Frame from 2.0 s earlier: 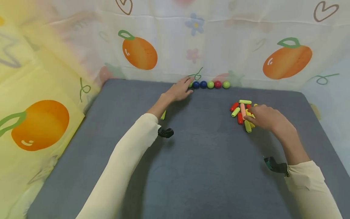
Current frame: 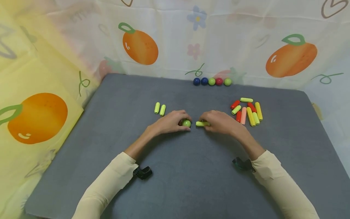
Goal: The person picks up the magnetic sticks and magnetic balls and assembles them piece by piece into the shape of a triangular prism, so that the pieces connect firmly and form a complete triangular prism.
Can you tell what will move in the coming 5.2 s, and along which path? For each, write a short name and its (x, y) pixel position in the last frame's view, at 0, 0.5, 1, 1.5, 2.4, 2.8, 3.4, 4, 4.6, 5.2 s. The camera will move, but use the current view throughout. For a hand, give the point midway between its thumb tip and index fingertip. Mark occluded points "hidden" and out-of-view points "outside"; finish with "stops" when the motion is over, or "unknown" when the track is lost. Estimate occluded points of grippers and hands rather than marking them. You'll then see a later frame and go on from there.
green magnetic ball: (227, 82) (227, 82) (227, 82) (227, 82) (229, 89) (226, 96) (212, 122) stops
left hand: (188, 126) (193, 125) stops
right hand: (198, 124) (196, 124) (197, 125) (199, 120) (224, 90) (218, 100) (203, 125) (203, 125) (204, 126) (232, 110)

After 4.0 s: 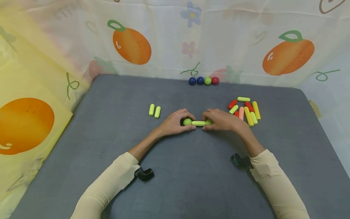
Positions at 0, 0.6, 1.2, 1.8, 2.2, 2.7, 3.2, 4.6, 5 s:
lime green magnetic stick: (234, 109) (234, 109) (233, 110) (232, 108) (220, 106) (210, 113) (209, 113) (209, 117) (209, 117)
red magnetic ball: (215, 81) (215, 81) (215, 81) (215, 81) (215, 81) (215, 81) (215, 81) (208, 100) (207, 106)
right hand: (200, 126) (201, 127) (229, 110) (227, 108) (215, 105) (205, 111) (204, 111) (201, 104) (200, 109)

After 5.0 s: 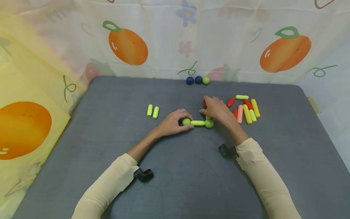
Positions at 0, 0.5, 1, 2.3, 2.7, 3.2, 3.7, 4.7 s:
lime green magnetic stick: (208, 117) (208, 117) (208, 114) (207, 114) (207, 114) (206, 113) (202, 113) (199, 114)
red magnetic ball: (205, 105) (206, 104) (206, 105) (206, 105) (206, 106) (205, 105) (199, 105) (195, 106)
lime green magnetic stick: (156, 113) (156, 113) (156, 113) (176, 112) (186, 112) (188, 112) stops
left hand: (189, 124) (190, 124) (190, 124) (176, 108) (186, 109) (186, 112) (187, 112) (181, 123)

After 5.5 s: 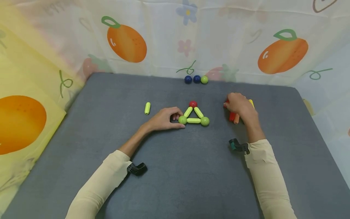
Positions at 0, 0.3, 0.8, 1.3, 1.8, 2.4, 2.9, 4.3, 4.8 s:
red magnetic stick: (226, 102) (221, 102) (218, 102) (200, 100) (184, 113) stops
lime green magnetic stick: (240, 97) (240, 97) (240, 97) (240, 97) (240, 97) (240, 97) (240, 97) (225, 100) (219, 100)
right hand: (220, 103) (214, 105) (211, 101) (195, 103) (179, 114) (176, 114) (190, 104) (220, 101) (215, 101)

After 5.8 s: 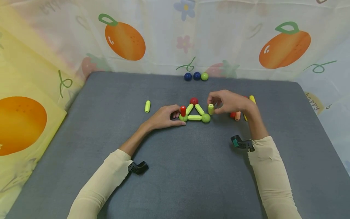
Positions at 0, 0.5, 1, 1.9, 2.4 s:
right hand: (208, 109) (205, 112) (203, 115) (203, 115) unknown

